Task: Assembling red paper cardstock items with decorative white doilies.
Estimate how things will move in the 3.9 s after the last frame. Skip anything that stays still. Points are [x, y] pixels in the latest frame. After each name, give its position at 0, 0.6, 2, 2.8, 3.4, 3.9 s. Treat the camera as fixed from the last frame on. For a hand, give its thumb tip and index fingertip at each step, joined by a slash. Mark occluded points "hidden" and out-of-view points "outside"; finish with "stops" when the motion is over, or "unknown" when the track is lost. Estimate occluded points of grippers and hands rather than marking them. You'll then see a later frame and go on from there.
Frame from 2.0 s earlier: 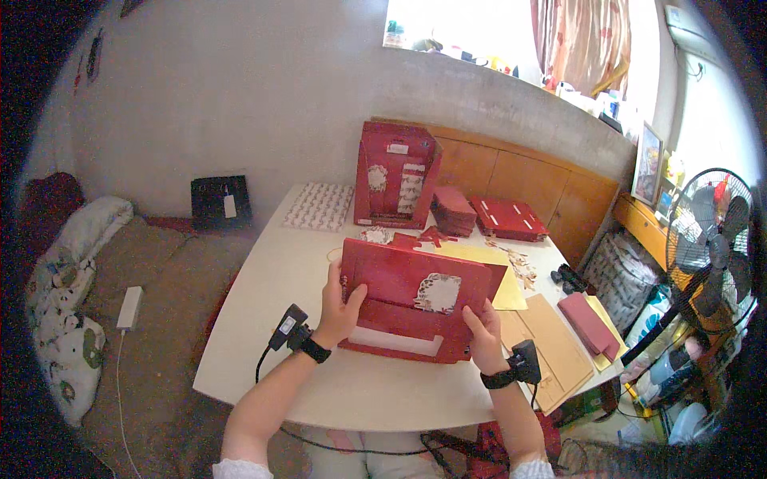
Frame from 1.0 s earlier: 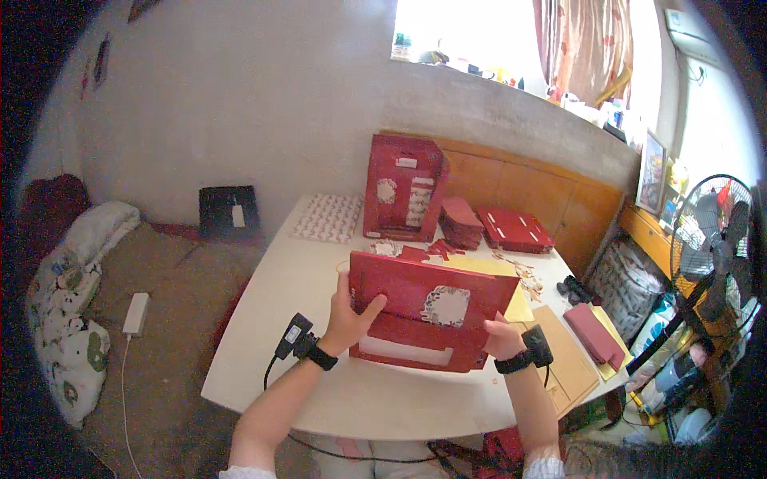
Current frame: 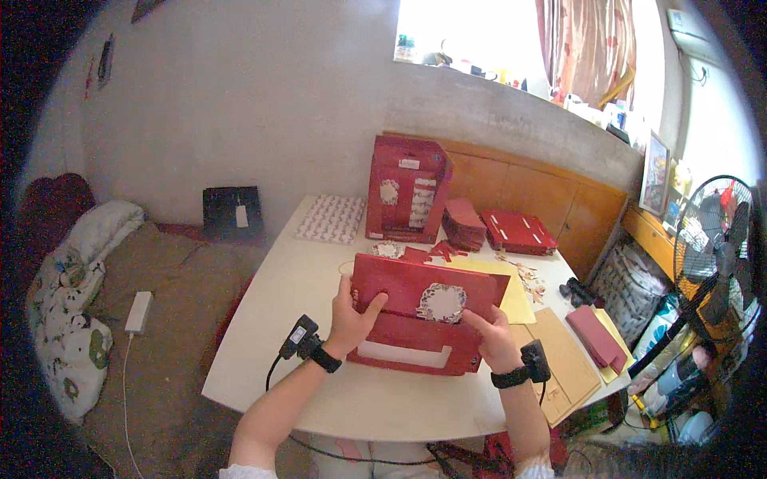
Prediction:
red cardstock wallet with white doily: [423, 316] [429, 318] [427, 320] [410, 338] [408, 344] [407, 344]
left hand: [384, 294]/[369, 277] [381, 297]/[374, 280] [385, 298]/[372, 277] [370, 308]/[356, 301] [399, 352]/[403, 321] [387, 347]/[402, 322]
right hand: [469, 311]/[464, 295] [461, 309]/[465, 296] [473, 313]/[467, 301] [476, 307]/[472, 302] [421, 350]/[419, 323] [425, 348]/[421, 339]

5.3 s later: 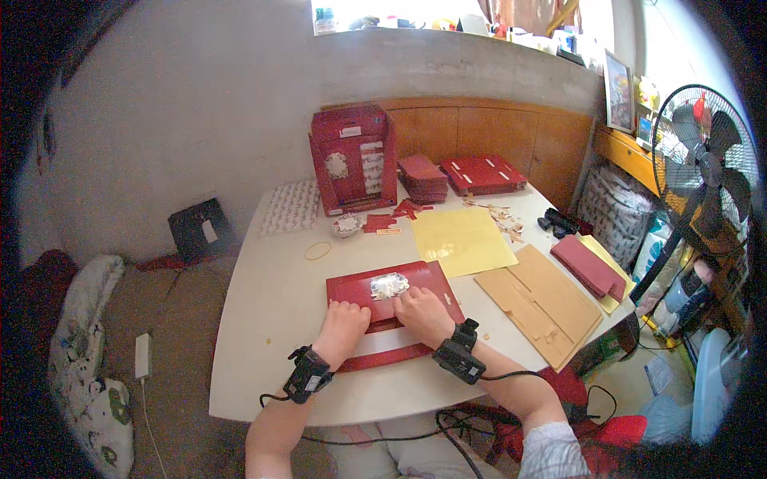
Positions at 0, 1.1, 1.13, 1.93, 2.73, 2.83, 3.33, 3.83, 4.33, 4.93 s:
left hand: [355, 323]/[359, 320] [351, 325]/[355, 318] [351, 325]/[355, 319] [343, 329]/[347, 324] [361, 305]/[355, 303] [362, 306]/[355, 304] [363, 308]/[356, 306] [363, 307]/[357, 304] [373, 310]/[372, 288] [382, 320]/[380, 291]
right hand: [406, 309]/[406, 307] [411, 313]/[407, 308] [412, 313]/[408, 307] [415, 314]/[410, 307] [409, 294]/[412, 287] [409, 295]/[413, 286] [409, 296]/[411, 288] [413, 293]/[413, 286] [430, 278]/[430, 268] [443, 279]/[443, 269]

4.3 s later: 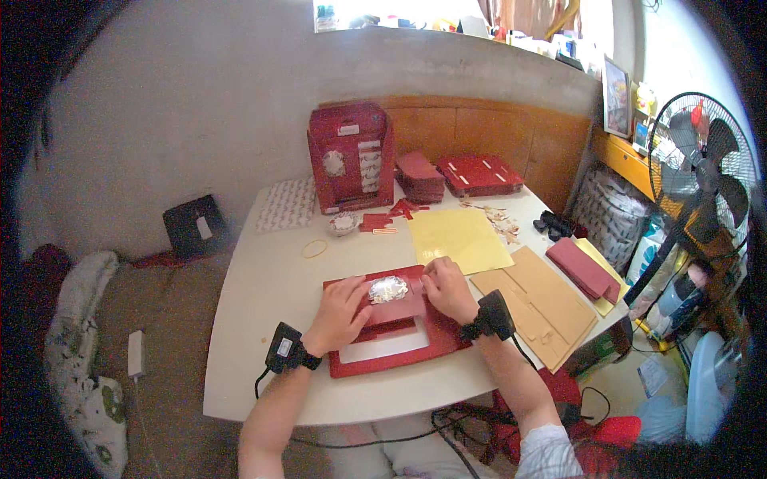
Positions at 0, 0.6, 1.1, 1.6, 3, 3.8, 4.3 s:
red cardstock wallet with white doily: [391, 319] [391, 317] [382, 314] [380, 283] [396, 272] stops
leaf-patterned paper sheet: [286, 205] [286, 205] [286, 205] [286, 205] [286, 205] [286, 203] [291, 178]
left hand: [369, 309]/[368, 287] [378, 319]/[376, 290] [369, 317]/[376, 296] [361, 283]/[365, 264] [295, 236]/[295, 227] [295, 232]/[295, 230] [271, 202]/[269, 202]
right hand: [426, 278]/[427, 268] [440, 279]/[440, 269] [443, 270]/[442, 261] [462, 253]/[463, 243] [434, 276]/[435, 262] [430, 280]/[433, 264] [443, 275]/[445, 263]

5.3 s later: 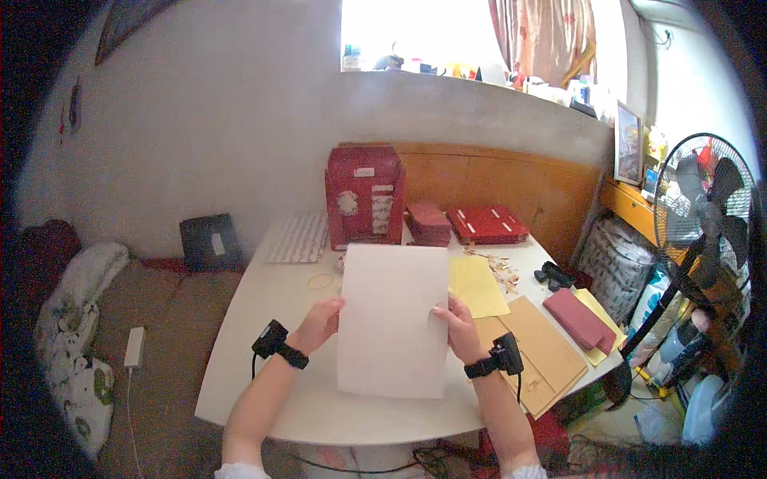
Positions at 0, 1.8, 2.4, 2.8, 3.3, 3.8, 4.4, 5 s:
leaf-patterned paper sheet: [393, 321] [376, 382] [376, 397] [381, 392] [387, 386] [401, 375] [400, 349] [387, 327]
left hand: [339, 297]/[358, 303] [377, 366]/[376, 374] [391, 362]/[382, 377] [384, 358]/[374, 378] [379, 359]/[372, 375] [372, 348]/[368, 373] [369, 340]/[377, 351] [365, 328]/[372, 320]
right hand: [438, 307]/[433, 293] [418, 325]/[405, 332] [397, 347]/[394, 356] [410, 335]/[405, 343] [418, 327]/[416, 338] [436, 313]/[434, 323] [449, 300]/[441, 310] [429, 327]/[424, 310]

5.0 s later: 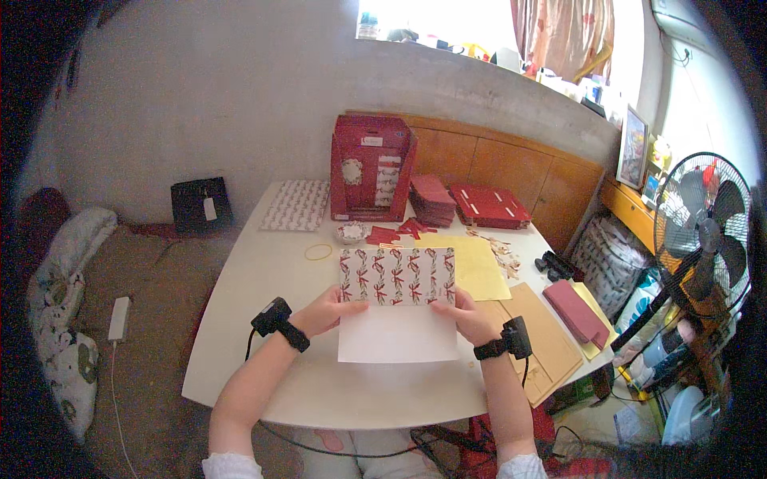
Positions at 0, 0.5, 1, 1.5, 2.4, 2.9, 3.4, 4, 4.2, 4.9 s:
leaf-patterned paper sheet: [398, 304] [406, 323] [388, 348] [383, 372] [391, 351] [405, 333] [444, 267] [469, 282] stops
left hand: [366, 303]/[373, 295] [354, 315]/[381, 303] [381, 344]/[378, 354] [394, 338]/[391, 351] [372, 335]/[364, 350] [365, 318]/[364, 338] [346, 267]/[356, 288] [312, 237]/[302, 223] [311, 238]/[301, 223] [312, 237]/[305, 232]
right hand: [434, 306]/[428, 288] [444, 314]/[432, 311] [426, 310]/[409, 304] [407, 318]/[409, 330] [420, 308]/[423, 322] [438, 294]/[436, 304] [480, 273]/[471, 275] [490, 302]/[493, 291] [479, 298]/[484, 284] [474, 292]/[475, 282]

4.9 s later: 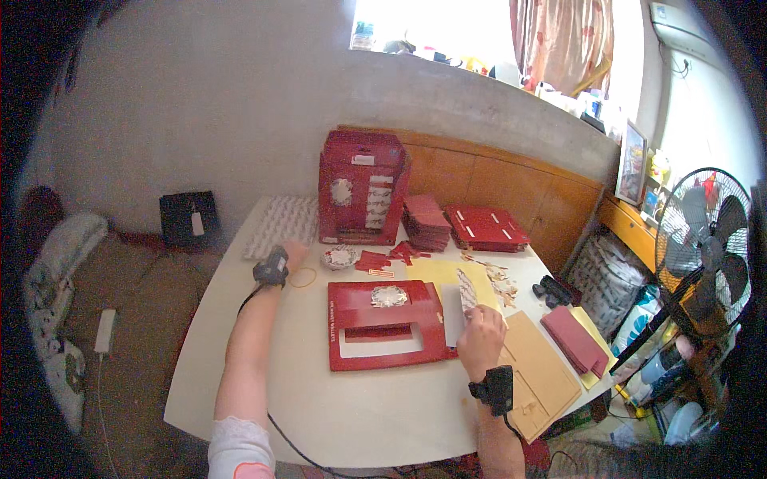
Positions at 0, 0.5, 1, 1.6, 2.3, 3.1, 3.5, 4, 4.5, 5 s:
leaf-patterned paper sheet: [283, 226] [284, 227] [270, 184] [387, 269] [387, 369] [379, 433] [365, 446] [361, 441] [362, 445] [375, 432]
left hand: [300, 259]/[294, 253] [295, 256]/[290, 251] [252, 226]/[253, 228] [316, 291]/[329, 306] [344, 326]/[355, 328] [323, 355]/[361, 355] [367, 387]/[361, 399] [370, 383]/[368, 397] [374, 382]/[368, 399] [365, 376]/[360, 394]
right hand: [469, 323]/[471, 313] [470, 321]/[467, 313] [468, 319]/[468, 312] [443, 311]/[447, 300] [426, 332]/[420, 319] [428, 357]/[409, 355] [405, 377]/[383, 370] [391, 360]/[390, 368] [388, 361]/[391, 370] [409, 346]/[411, 357]

